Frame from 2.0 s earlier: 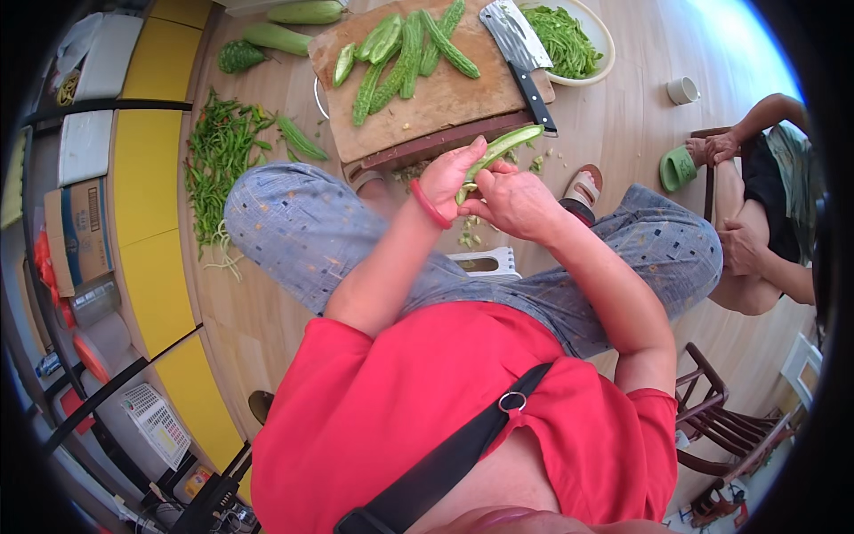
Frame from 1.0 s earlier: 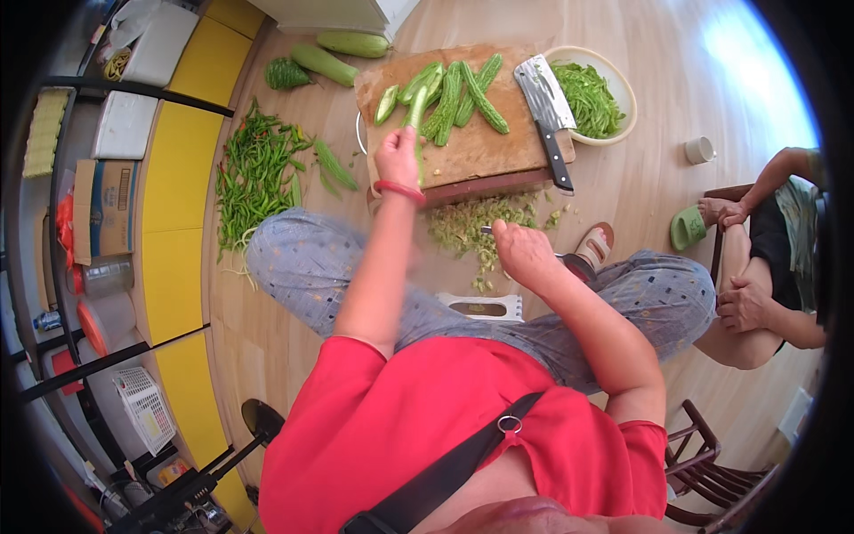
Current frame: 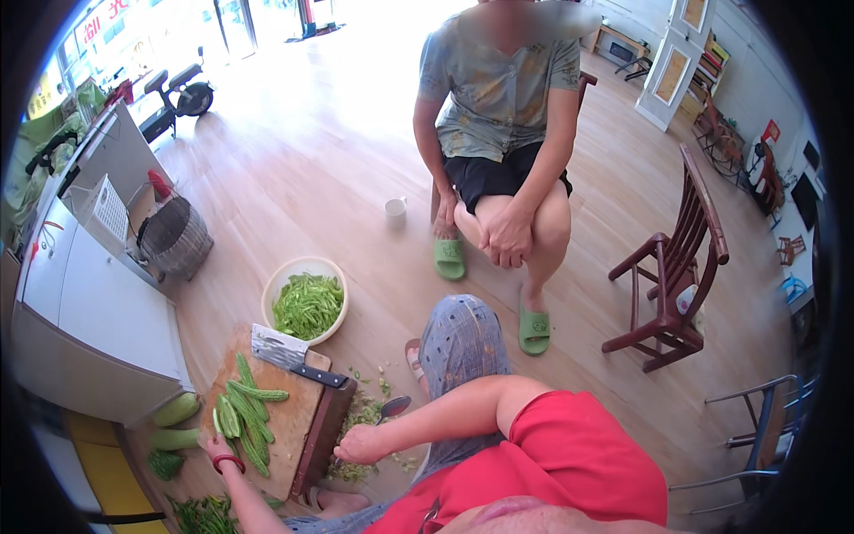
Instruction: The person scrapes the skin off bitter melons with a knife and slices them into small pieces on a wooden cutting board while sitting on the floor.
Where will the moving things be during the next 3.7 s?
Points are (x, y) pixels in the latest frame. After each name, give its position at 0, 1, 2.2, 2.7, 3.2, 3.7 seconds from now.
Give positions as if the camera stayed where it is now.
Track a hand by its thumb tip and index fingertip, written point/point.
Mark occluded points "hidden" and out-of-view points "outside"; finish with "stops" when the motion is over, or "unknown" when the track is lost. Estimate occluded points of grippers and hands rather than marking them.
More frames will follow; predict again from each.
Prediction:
metal spoon: (382, 418) (387, 434) (394, 422) (398, 413) (401, 418) (398, 411)
left hand: (218, 434)/(215, 435) (344, 466)/(341, 462) (362, 483)/(350, 469) (363, 478)/(353, 460) (365, 483)/(354, 468) (363, 474)/(353, 459)
right hand: (350, 458)/(350, 451) (361, 482)/(366, 475) (368, 468)/(374, 462) (370, 460)/(373, 454) (370, 466)/(376, 461) (369, 457)/(371, 451)

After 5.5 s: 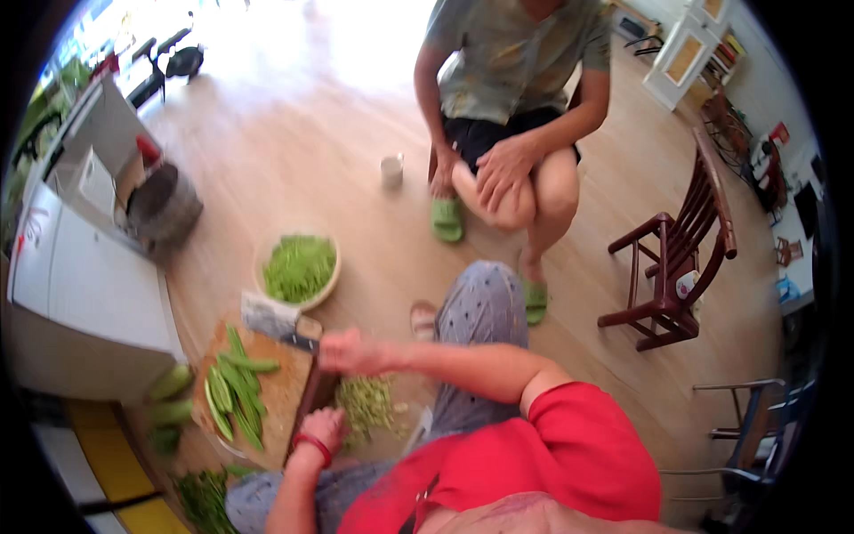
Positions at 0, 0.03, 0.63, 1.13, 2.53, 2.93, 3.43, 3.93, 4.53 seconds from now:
metal spoon: hidden hidden (403, 307) (372, 328) (375, 415) stops
left hand: (348, 431)/(342, 417) (350, 432)/(345, 416) (359, 447)/(350, 432) (362, 453)/(354, 436) (354, 447)/(347, 435) (357, 451)/(348, 436) (350, 447)/(346, 436) (351, 434)/(343, 436) (359, 454)/(348, 441)
right hand: (326, 362)/(333, 357) (328, 345)/(335, 342) (401, 238)/(401, 252) (353, 271)/(356, 285) (308, 396)/(321, 404) (306, 401)/(318, 405) (306, 407)/(313, 407) (304, 407)/(311, 405) (309, 409)/(322, 407)

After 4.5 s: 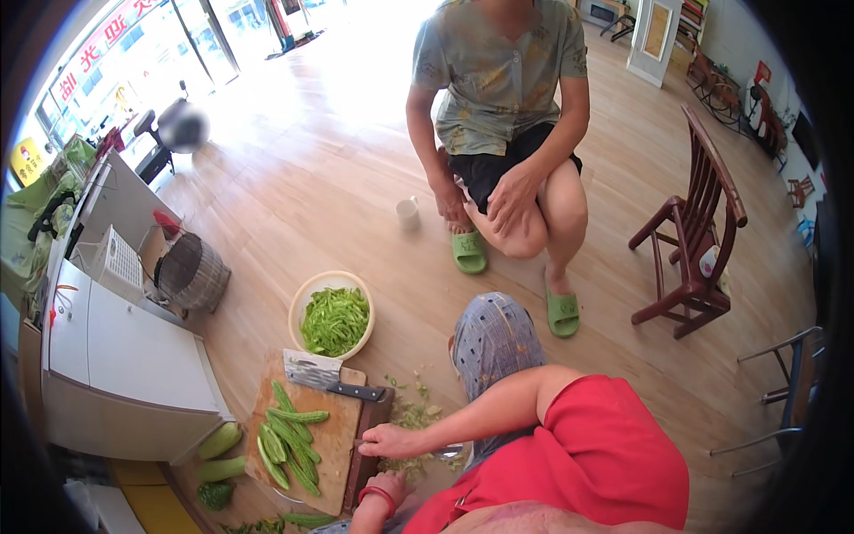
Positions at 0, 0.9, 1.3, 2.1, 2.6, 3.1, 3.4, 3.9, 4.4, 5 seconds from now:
curved bitter melon half: (298, 417) (298, 417) (298, 417) (298, 417) (298, 417) (298, 417) (298, 417) (298, 417) (292, 415) (354, 438)
metal spoon: (427, 453) (427, 452) (427, 453) (427, 452) (431, 453) (434, 449) (429, 449) (421, 450) (424, 448) (395, 397)
left hand: (414, 487)/(402, 476) (414, 487)/(403, 476) (416, 487)/(403, 476) (412, 477)/(406, 478) (414, 483)/(406, 474) (418, 480)/(411, 471) (409, 474)/(405, 472) (367, 452)/(364, 449) (299, 415)/(285, 418) (356, 446)/(351, 421)
right hand: (360, 450)/(373, 448) (360, 451)/(368, 449) (361, 451)/(368, 448) (361, 451)/(370, 448) (362, 450)/(371, 447) (370, 443)/(380, 442) (361, 447)/(370, 444) (370, 447)/(390, 440) (372, 446)/(391, 443) (357, 413)/(365, 408)

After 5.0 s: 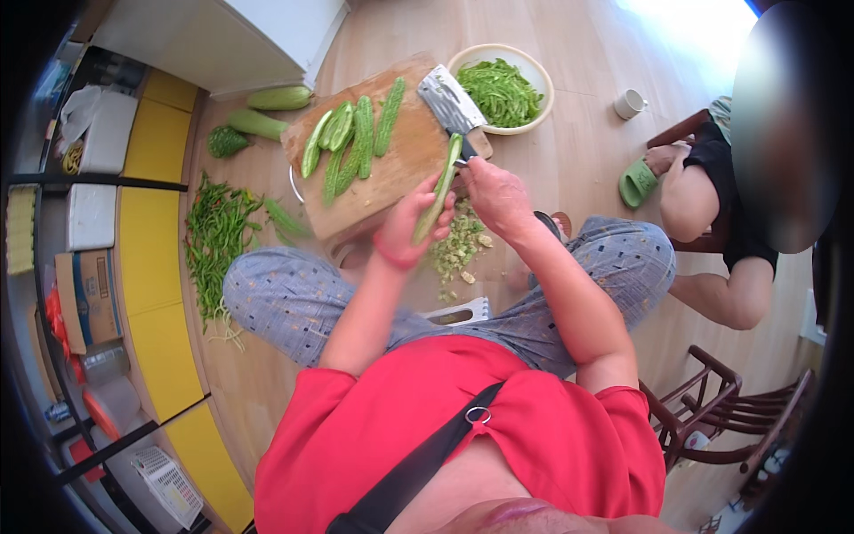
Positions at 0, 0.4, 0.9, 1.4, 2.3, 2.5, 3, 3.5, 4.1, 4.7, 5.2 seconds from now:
curved bitter melon half: (440, 190) (438, 207) (456, 201) (464, 200) (470, 202) (471, 202) (469, 207) (468, 213) (475, 218) (473, 225) (469, 226)
metal spoon: (514, 200) (515, 217) (528, 222) (530, 221) (535, 225) (537, 226) (531, 235) (533, 242) (536, 254) (538, 266) (533, 261)
left hand: (434, 197)/(451, 173) (432, 208)/(446, 191) (454, 200)/(466, 187) (460, 199)/(473, 186) (470, 198)/(482, 183) (472, 201)/(484, 185) (468, 203)/(480, 191) (466, 208)/(479, 202) (472, 222)/(486, 215) (472, 232)/(482, 226) (469, 230)/(479, 226)
right hand: (469, 173)/(476, 178) (451, 204)/(461, 192) (467, 201)/(482, 190) (472, 198)/(487, 190) (484, 192)/(492, 190) (486, 194)/(493, 193) (479, 202)/(486, 204) (476, 217)/(482, 216) (480, 233)/(486, 234) (479, 244)/(487, 242) (477, 241)/(484, 240)

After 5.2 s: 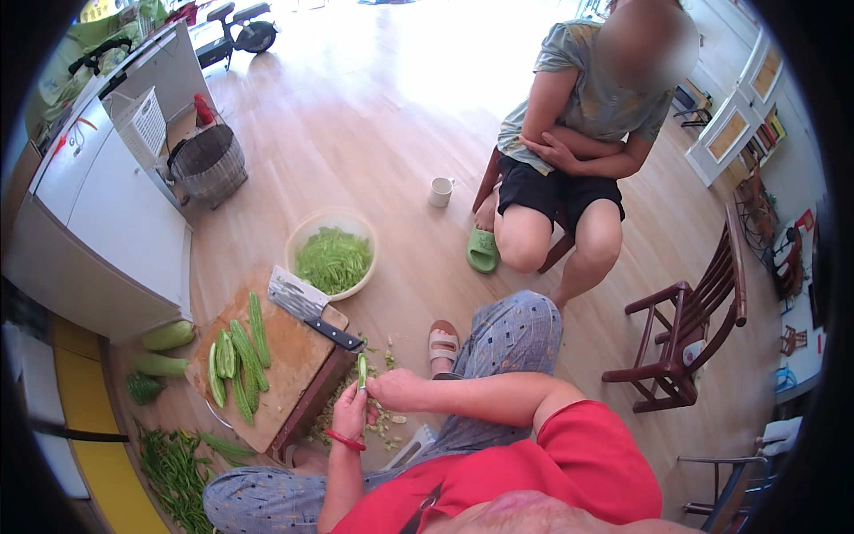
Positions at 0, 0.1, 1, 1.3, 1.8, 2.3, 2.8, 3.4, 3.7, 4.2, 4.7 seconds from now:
left hand: (363, 390)/(370, 382) (366, 389)/(372, 381) (371, 383)/(378, 376) (373, 383)/(380, 376) (373, 385)/(380, 378) (374, 380)/(381, 377) (375, 377)/(381, 372) (376, 376)/(382, 372) (376, 377)/(382, 372) (374, 374)/(382, 371) (370, 374)/(377, 371)

